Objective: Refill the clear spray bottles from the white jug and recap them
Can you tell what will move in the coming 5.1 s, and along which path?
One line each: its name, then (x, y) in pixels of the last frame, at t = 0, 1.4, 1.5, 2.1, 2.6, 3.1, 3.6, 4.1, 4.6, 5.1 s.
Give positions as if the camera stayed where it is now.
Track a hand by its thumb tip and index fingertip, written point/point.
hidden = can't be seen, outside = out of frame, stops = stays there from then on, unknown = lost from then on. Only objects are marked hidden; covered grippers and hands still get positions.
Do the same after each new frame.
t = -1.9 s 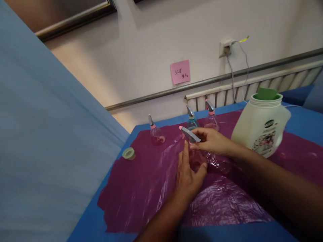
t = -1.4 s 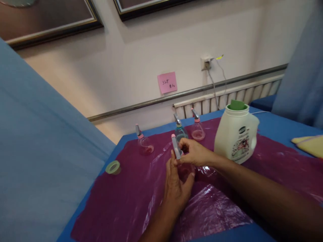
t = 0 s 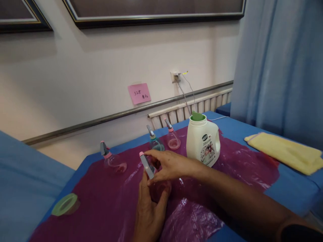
right hand: (152, 185)/(140, 156) (152, 183)/(141, 168) (149, 184)/(147, 174) (153, 184)/(140, 170) (153, 188)/(138, 172) (152, 190)/(141, 174) (151, 187)/(150, 182) stops

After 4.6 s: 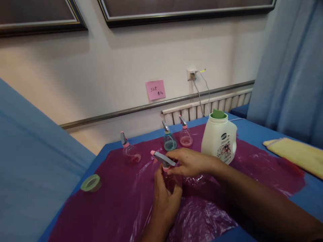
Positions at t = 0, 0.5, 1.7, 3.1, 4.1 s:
clear pink spray bottle: (171, 179) (171, 181) (175, 179) (153, 149) (153, 149)
clear pink spray bottle: (131, 154) (131, 154) (131, 154) (131, 154) (153, 178)
grey and pink spray head: (164, 159) (163, 160) (169, 155) (148, 133) (148, 133)
grey and pink spray head: (124, 139) (124, 139) (124, 139) (124, 139) (143, 159)
left hand: (179, 177)/(167, 166) (179, 177)/(166, 165) (178, 179)/(161, 163) (210, 203)/(207, 203) (209, 211)/(206, 212)
right hand: (167, 175)/(167, 171) (167, 175)/(166, 170) (169, 170)/(171, 167) (150, 140)/(146, 127) (146, 168)/(143, 152)

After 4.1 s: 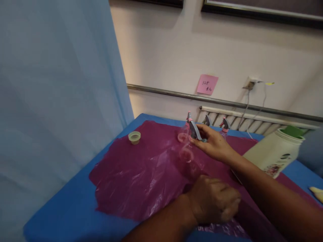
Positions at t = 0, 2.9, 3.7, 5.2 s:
clear pink spray bottle: (188, 151) (201, 162) (204, 163) (203, 166)
grey and pink spray head: (195, 131) (216, 141) (218, 142) (221, 143)
left hand: (238, 202)/(233, 202) (212, 166)/(195, 144) (216, 166)/(198, 144) (212, 169)/(198, 149)
right hand: (190, 140)/(189, 127) (212, 155)/(216, 136) (215, 157)/(218, 136) (216, 156)/(218, 148)

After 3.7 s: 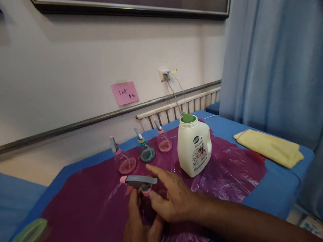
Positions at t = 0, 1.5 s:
right hand: (149, 197)/(144, 167) (148, 198)/(145, 187)

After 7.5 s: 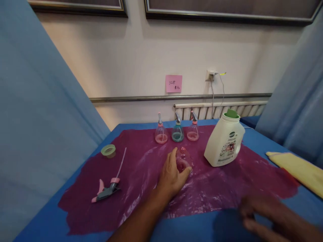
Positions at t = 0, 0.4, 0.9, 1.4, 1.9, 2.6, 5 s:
white jug with green spout: (225, 140) (225, 140) (225, 140) (225, 140) (225, 140) (225, 140) (233, 143)
left hand: (187, 167)/(176, 148) (186, 169)/(177, 151) (184, 165)/(175, 149) (182, 163)/(172, 149) (181, 162)/(172, 150) (182, 168)/(175, 152) (186, 169)/(178, 150)
right hand: (232, 200)/(232, 200) (194, 156)/(191, 149) (191, 159)/(188, 153) (191, 157)/(186, 149) (190, 158)/(186, 150) (193, 159)/(187, 152) (245, 133)/(242, 132)

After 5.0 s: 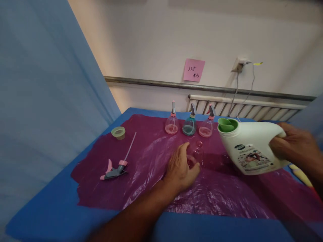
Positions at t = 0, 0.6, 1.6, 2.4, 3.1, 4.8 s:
white jug with green spout: (254, 147) (255, 145) (256, 140) (257, 138) (257, 137) hidden
right hand: (272, 138)/(268, 136) (268, 130)/(268, 128) (269, 124)/(273, 124) (270, 121)/(271, 121) (269, 121)/(271, 121) unknown

